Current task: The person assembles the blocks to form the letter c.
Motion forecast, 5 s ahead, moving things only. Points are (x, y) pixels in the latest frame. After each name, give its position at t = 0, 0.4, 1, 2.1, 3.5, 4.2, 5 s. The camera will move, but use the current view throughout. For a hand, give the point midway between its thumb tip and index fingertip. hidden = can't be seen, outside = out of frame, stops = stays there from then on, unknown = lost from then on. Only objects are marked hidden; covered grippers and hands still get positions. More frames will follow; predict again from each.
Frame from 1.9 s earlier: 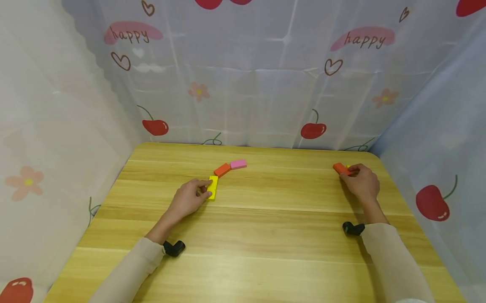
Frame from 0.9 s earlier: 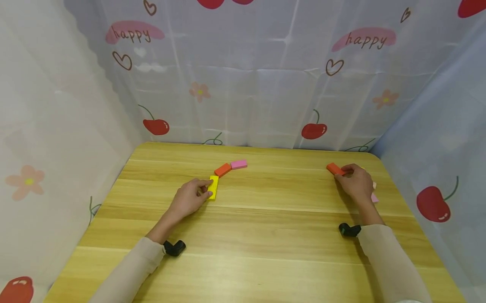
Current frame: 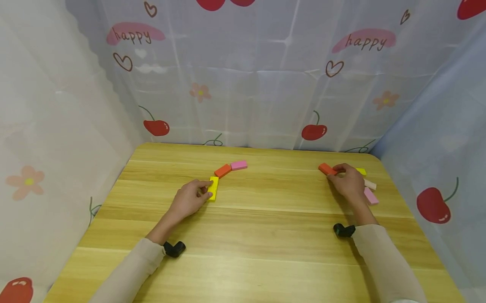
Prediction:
orange rectangular block: (327, 170) (322, 169) (316, 168) (302, 169) (286, 169) (277, 168) (267, 167)
right hand: (334, 172) (329, 171) (322, 170) (308, 170) (292, 170) (283, 169) (273, 167)

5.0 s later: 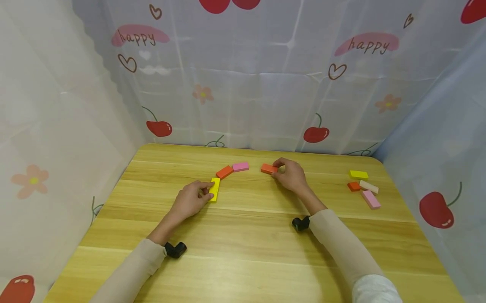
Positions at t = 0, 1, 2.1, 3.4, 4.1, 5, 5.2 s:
orange rectangular block: (269, 169) (259, 167) stops
right hand: (275, 169) (265, 168) (263, 168) (321, 178) (366, 183) (377, 188) (374, 187)

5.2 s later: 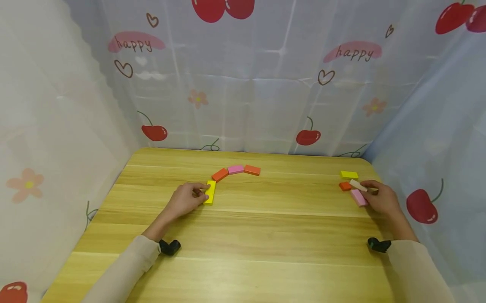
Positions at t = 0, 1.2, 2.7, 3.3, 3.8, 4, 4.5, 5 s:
plain wooden block: (358, 185) (360, 184) (341, 183) (330, 184) (324, 187) (321, 187) (314, 189) (306, 191)
right hand: (364, 187) (364, 185) (345, 185) (334, 186) (327, 188) (325, 189) (319, 190) (312, 193)

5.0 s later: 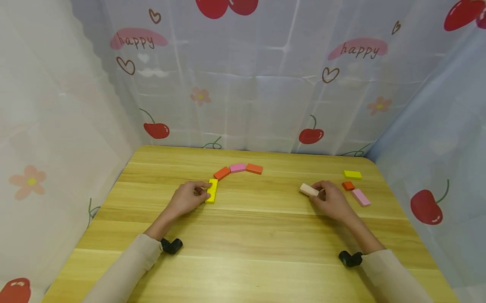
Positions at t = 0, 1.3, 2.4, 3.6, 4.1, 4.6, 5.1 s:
plain wooden block: (309, 190) (289, 197) (270, 203) (245, 205) (236, 206) (229, 207) (224, 207)
right hand: (314, 193) (294, 199) (274, 205) (249, 207) (241, 207) (233, 208) (228, 209)

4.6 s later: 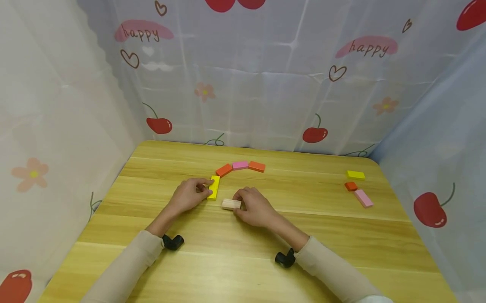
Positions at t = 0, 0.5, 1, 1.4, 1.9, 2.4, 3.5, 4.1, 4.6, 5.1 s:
plain wooden block: (232, 205) (226, 205) (222, 205) (221, 208) (218, 208) stops
right hand: (236, 206) (230, 206) (226, 208) (225, 212) (220, 214) (219, 213) (233, 212) (257, 205) (288, 203) (324, 196)

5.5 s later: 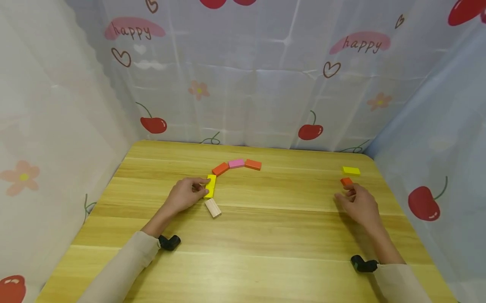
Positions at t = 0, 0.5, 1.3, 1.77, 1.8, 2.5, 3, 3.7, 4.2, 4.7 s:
light pink block: (359, 194) (359, 194) (359, 193) (359, 192) (359, 192) (359, 194) (354, 195) (346, 195) (340, 195) (335, 196)
right hand: (341, 191) (359, 193) (364, 198) (365, 198) (365, 197) (364, 199) (358, 198) (350, 198) (344, 199) (338, 201)

